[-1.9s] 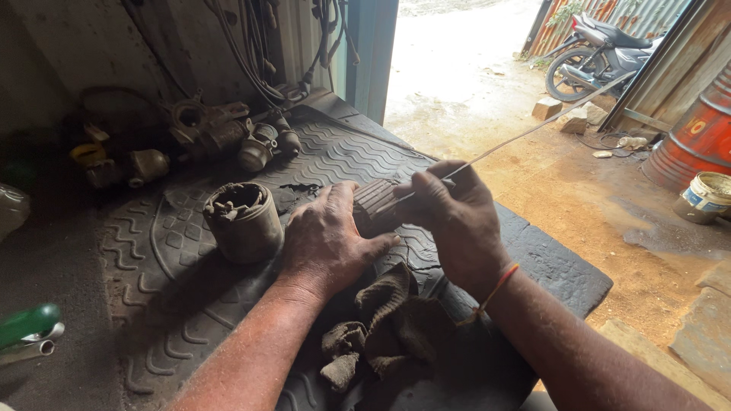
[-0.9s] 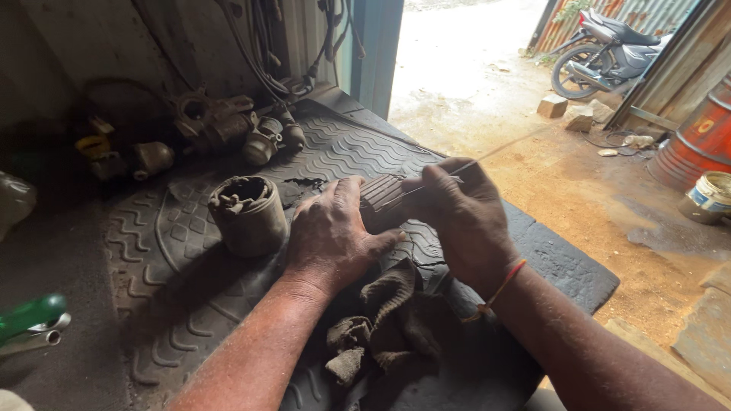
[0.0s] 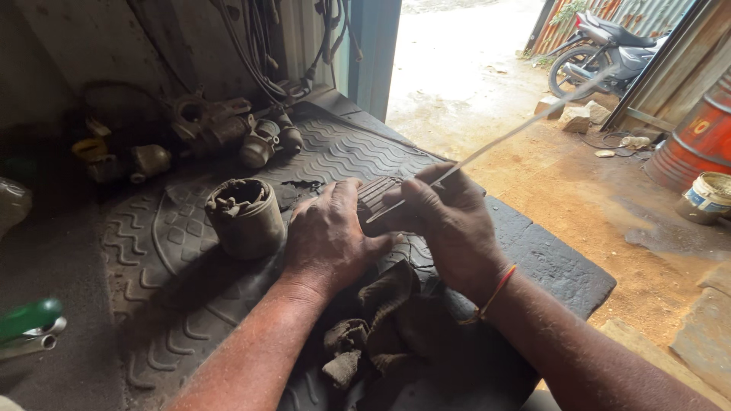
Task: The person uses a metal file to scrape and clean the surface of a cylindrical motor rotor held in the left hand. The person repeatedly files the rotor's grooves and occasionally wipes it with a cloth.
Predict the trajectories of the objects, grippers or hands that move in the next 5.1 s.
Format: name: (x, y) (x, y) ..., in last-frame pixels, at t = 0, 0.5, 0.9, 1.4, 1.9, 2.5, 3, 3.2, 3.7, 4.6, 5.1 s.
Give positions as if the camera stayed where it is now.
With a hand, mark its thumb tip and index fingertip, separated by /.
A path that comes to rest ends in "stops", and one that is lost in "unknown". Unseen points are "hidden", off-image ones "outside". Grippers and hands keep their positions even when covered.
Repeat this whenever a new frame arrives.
grooved cylindrical motor rotor: (379, 203) (383, 203) (384, 204) (378, 202) (384, 204) (377, 210) (384, 207) (358, 216) stops
long flat metal file blade: (489, 147) (510, 144) (447, 199) (405, 222) stops
dirty knit cloth rag: (380, 326) (380, 326) (380, 326) (432, 233) (406, 254) (421, 202) (388, 197) (353, 172) (401, 220) (338, 165) (393, 192)
left hand: (410, 233)/(356, 181) (401, 235)/(359, 189) (402, 239)/(357, 184) (390, 236)/(361, 162) (395, 222)/(364, 176) (390, 229)/(360, 184) (370, 200)/(345, 172) (310, 145)/(304, 142) (369, 231)/(378, 170) (325, 172)/(307, 159) (346, 216)/(362, 181)
right hand: (418, 184)/(415, 178) (467, 176)/(461, 173) (438, 236)/(459, 222) (436, 226)/(442, 224) (412, 260)/(400, 243) (428, 180)/(406, 172) (412, 152)/(392, 150) (406, 166)/(390, 187) (386, 183)/(370, 184) (384, 181)/(367, 181) (388, 176)/(368, 189)

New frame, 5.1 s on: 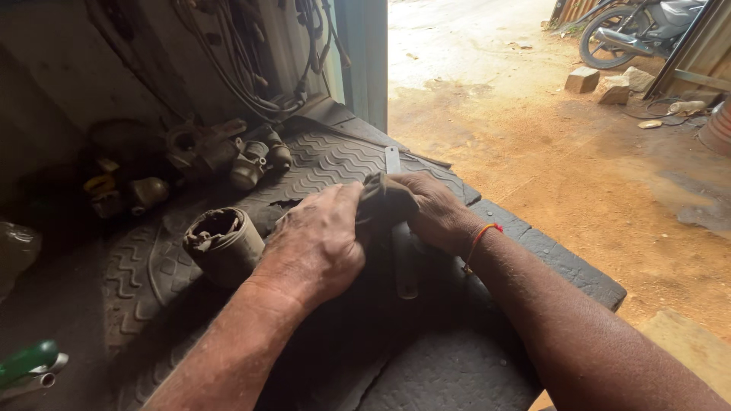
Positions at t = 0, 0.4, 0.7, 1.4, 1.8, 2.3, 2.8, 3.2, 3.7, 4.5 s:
long flat metal file blade: (401, 233) (401, 233) (401, 233) (401, 233) (401, 233) (401, 233) (413, 224) (453, 163) (486, 87) (494, 126)
dirty knit cloth rag: (382, 203) (308, 201) (388, 223) (225, 343) (200, 356) stops
left hand: (337, 230)/(354, 192) (273, 208)/(286, 187) (349, 227)/(369, 186) (196, 382)/(207, 301) (383, 258)/(333, 194) (375, 264)/(324, 200) (379, 263)/(322, 189) (382, 266)/(337, 198) (374, 246)/(334, 204) (376, 245)/(336, 203)
right hand: (380, 185)/(363, 199) (374, 190)/(360, 188) (376, 192)/(360, 189) (374, 190)/(358, 190) (381, 186)/(367, 184) (414, 168)/(422, 171) (394, 191)/(428, 185) (455, 115)/(464, 98) (432, 189)/(428, 184) (444, 165)/(440, 144)

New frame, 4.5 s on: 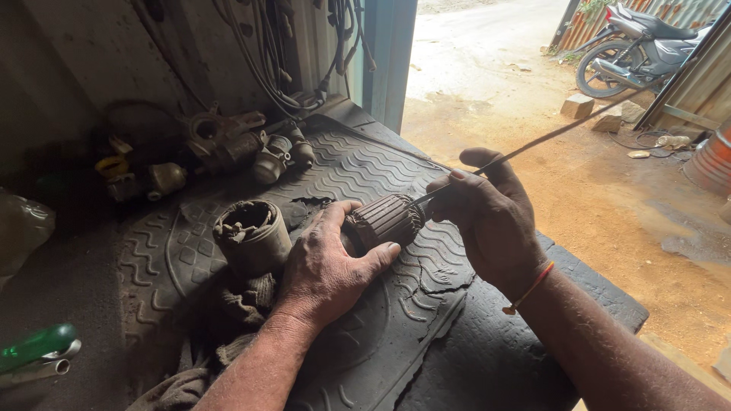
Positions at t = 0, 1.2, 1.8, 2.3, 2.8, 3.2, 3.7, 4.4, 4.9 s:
long flat metal file blade: (535, 143) (487, 163) (479, 169) (490, 166) (521, 157) (520, 155) (505, 167) (506, 162) (528, 151)
right hand: (468, 176)/(464, 156) (441, 190)/(438, 175) (439, 194)/(437, 181) (445, 184)/(440, 173) (457, 179)/(451, 168) (451, 185)/(450, 169) (475, 174)/(469, 161) (457, 186)/(452, 170) (452, 187)/(445, 169)

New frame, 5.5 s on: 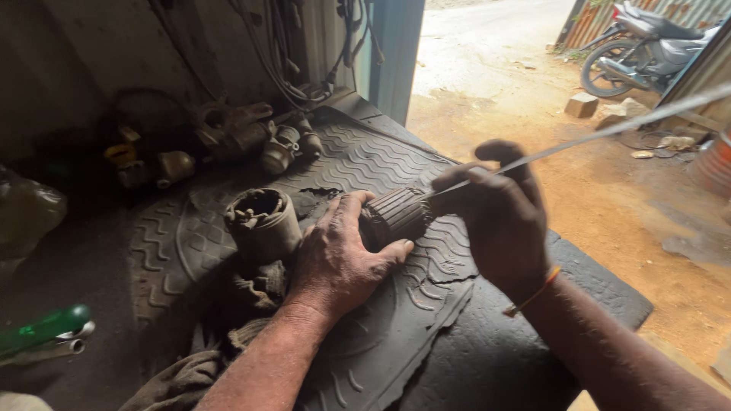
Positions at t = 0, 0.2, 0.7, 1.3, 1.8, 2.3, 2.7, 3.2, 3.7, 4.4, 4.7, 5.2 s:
long flat metal file blade: (571, 143) (583, 134) (578, 130) (570, 128) (581, 132) (536, 139) (581, 128) (564, 140) (542, 156) (529, 160) (545, 159) (532, 166)
left hand: (408, 247)/(368, 197) (409, 247)/(366, 194) (407, 247)/(369, 195) (410, 247)/(370, 194) (412, 249)/(371, 196) (418, 248)/(372, 191) (412, 248)/(371, 193) (409, 249)/(369, 195) (414, 247)/(371, 193) (423, 248)/(375, 191) stops
right hand: (472, 184)/(478, 154) (460, 190)/(461, 166) (457, 194)/(459, 170) (470, 177)/(459, 153) (470, 184)/(470, 159) (457, 188)/(447, 163) (475, 176)/(464, 154) (466, 184)/(464, 156) (473, 181)/(462, 163) (460, 189)/(455, 168) (466, 188)/(461, 166) (467, 187)/(461, 167)

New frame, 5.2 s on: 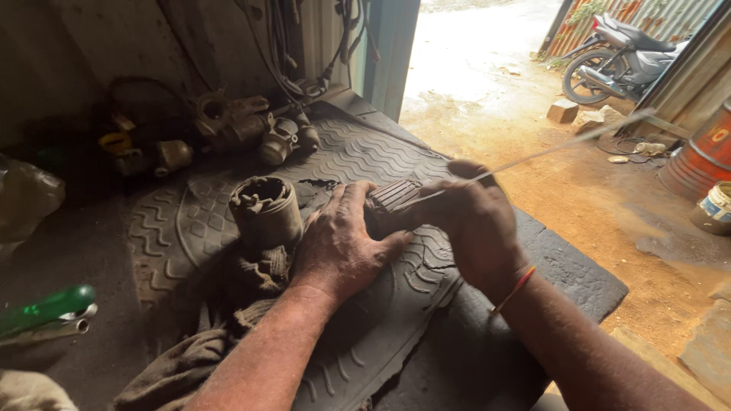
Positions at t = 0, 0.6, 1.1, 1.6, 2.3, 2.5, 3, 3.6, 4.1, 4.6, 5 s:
long flat metal file blade: (520, 162) (527, 159) (555, 147) (558, 131) (523, 173) (532, 180) (545, 156) (478, 319) (579, 147) (563, 154) (549, 139)
left hand: (414, 239)/(370, 185) (413, 241)/(370, 185) (408, 241)/(369, 189) (411, 241)/(371, 186) (405, 238)/(367, 188) (405, 238)/(366, 187) (405, 237)/(367, 188) (406, 225)/(363, 188) (409, 237)/(370, 186) stops
right hand: (459, 181)/(454, 163) (461, 180)/(458, 161) (473, 171)/(469, 155) (467, 173)/(462, 153) (479, 167)/(465, 172) (481, 172)/(470, 178) (464, 182)/(459, 172) (384, 285)/(391, 276) (485, 179)/(485, 168) (479, 173)/(490, 152) (469, 168)/(476, 149)

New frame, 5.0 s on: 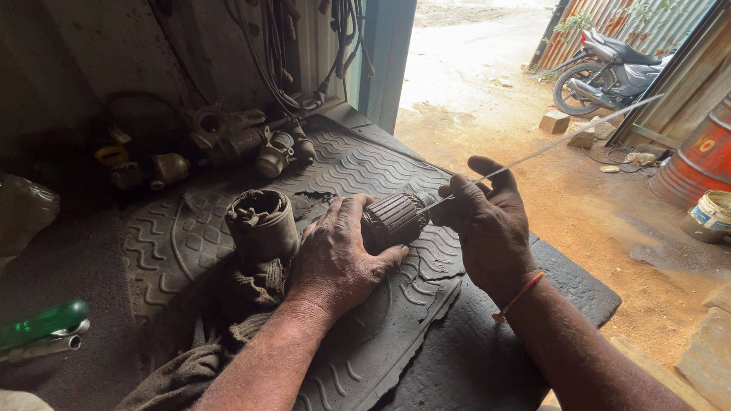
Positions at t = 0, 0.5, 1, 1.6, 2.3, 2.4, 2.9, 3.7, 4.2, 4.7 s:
long flat metal file blade: (540, 152) (501, 162) (514, 139) (504, 141) (540, 148) (541, 147) (522, 151) (541, 150) (574, 151) (578, 156)
right hand: (464, 180)/(469, 161) (456, 176)/(461, 160) (448, 177)/(450, 159) (432, 187)/(435, 163) (454, 180)/(462, 165) (452, 179)/(460, 164) (437, 189)/(446, 171) (431, 199)/(435, 186) (440, 189)/(460, 183) (424, 195)/(450, 187)

